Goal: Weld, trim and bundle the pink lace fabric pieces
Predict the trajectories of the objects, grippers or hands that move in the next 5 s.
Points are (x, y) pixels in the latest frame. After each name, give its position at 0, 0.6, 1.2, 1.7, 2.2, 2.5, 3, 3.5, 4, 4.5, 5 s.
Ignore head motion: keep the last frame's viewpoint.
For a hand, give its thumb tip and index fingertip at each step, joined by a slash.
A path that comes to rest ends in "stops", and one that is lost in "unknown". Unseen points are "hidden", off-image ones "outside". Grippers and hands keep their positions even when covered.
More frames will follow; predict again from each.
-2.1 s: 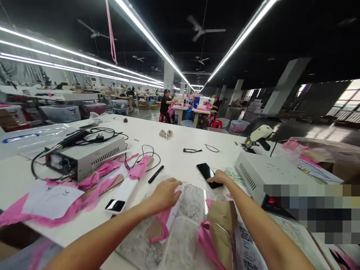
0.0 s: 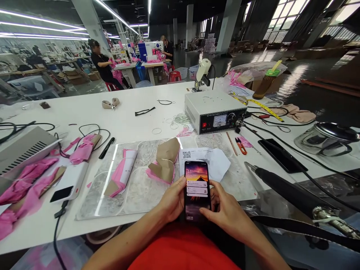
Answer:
black smartphone: (197, 191) (197, 191) (199, 194) (192, 194) (190, 195) (185, 200) (190, 206) (191, 216) (195, 221) (195, 196) (196, 189)
left hand: (190, 176)/(197, 177) (189, 177)/(196, 177) (192, 179)/(198, 174) (185, 179)/(191, 178) (181, 181)/(188, 178) (175, 184)/(184, 181) (177, 187)/(189, 184) (175, 194)/(188, 184) (178, 197)/(194, 196) (185, 179)/(194, 176) (187, 175)/(194, 171)
right hand: (202, 208)/(203, 182) (211, 180)/(204, 180) (201, 177)/(202, 166) (207, 191)/(202, 173) (201, 206)/(202, 181) (199, 235)/(195, 199) (206, 256)/(199, 200) outside/(200, 206) outside/(205, 208) (216, 218)/(207, 193) (202, 201)/(203, 182)

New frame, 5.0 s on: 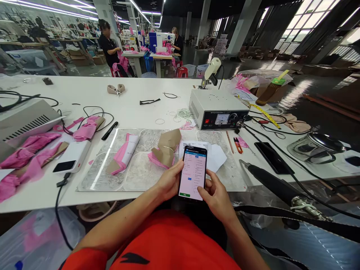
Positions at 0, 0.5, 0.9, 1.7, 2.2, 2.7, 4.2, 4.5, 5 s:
black smartphone: (193, 174) (191, 173) (191, 172) (191, 169) (194, 166) (195, 171) (195, 175) (194, 174) (195, 170)
left hand: (187, 160)/(193, 158) (186, 160)/(191, 159) (186, 159)/(192, 158) (185, 157)/(191, 153) (186, 155)/(191, 149) (188, 157)/(195, 154) (190, 159)/(196, 158) (190, 159)/(196, 156) (189, 157)/(195, 154)
right hand: (197, 184)/(200, 169) (202, 177)/(196, 169) (200, 188)/(197, 168) (198, 189)/(199, 167) (190, 184)/(204, 163) (221, 174)/(221, 160) (204, 166)/(196, 153) (200, 174)/(192, 162) (224, 178)/(218, 162)

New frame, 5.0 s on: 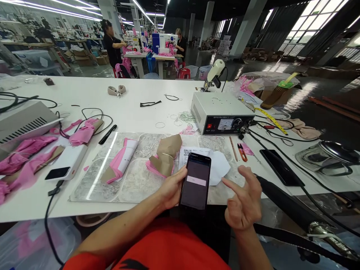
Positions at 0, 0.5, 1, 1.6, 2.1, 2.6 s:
left hand: (190, 168)/(197, 165) (190, 165)/(197, 161) (194, 169)/(201, 167) (193, 171)/(201, 168) (187, 164)/(194, 164) (183, 168)/(188, 165)
right hand: (229, 196)/(223, 178) (239, 198)/(230, 182) (217, 181)/(209, 167) (215, 178)/(212, 164) (210, 189)/(206, 176) (203, 193)/(200, 179)

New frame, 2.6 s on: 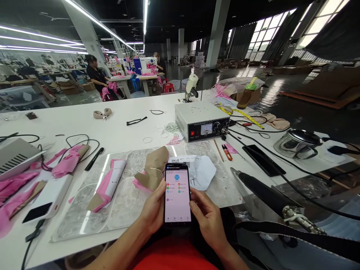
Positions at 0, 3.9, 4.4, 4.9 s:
black smartphone: (177, 194) hidden hidden (188, 196)

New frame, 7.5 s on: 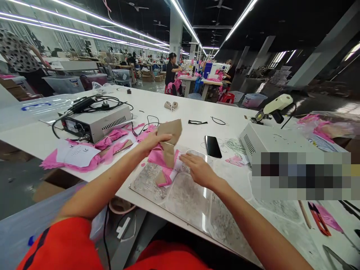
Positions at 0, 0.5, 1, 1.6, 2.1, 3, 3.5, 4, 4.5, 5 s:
tan and pink fabric bundle: (165, 140) (172, 160) (176, 157) stops
pink fabric bundle with white label: (168, 171) (210, 160) (220, 166) (224, 167) (199, 143) (220, 177) (223, 179) (226, 177) (230, 179) (236, 186)
left hand: (174, 137)/(174, 133) (178, 151)/(175, 149) (232, 161)/(232, 163) (225, 157)/(231, 164) (202, 137)/(206, 139) (229, 177)/(229, 175) (224, 178)/(226, 173) (232, 178)/(229, 173) (228, 186)/(230, 173) (231, 180)/(233, 171)
right hand: (193, 168)/(179, 159) (219, 171)/(215, 171) (234, 178)/(227, 178) (233, 190)/(230, 194) (244, 191)/(242, 195) (227, 188)/(222, 174) (236, 189)/(233, 176) (224, 196)/(224, 187) (238, 193)/(236, 180) (251, 197)/(241, 193)

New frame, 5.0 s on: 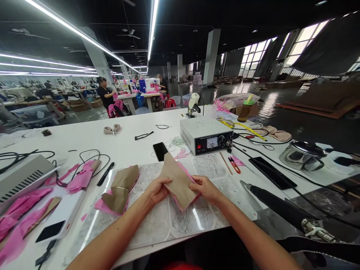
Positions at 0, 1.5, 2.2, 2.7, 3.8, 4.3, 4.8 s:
tan and pink fabric bundle: (119, 191) (119, 191) (119, 191) (116, 195) (141, 174) (122, 163) hidden
pink fabric bundle with white label: (179, 181) (196, 158) (197, 164) stops
left hand: (173, 180)/(174, 170) (197, 166)/(201, 160) (177, 158)/(180, 153) (125, 183)/(116, 189) (148, 167)/(147, 167) (123, 156)/(127, 158) unknown
right hand: (188, 184)/(184, 185) (212, 160)/(213, 159) (222, 161)/(219, 153) (181, 175)/(180, 173) (153, 180)/(153, 183) (156, 198)/(157, 205) (167, 172)/(170, 175)

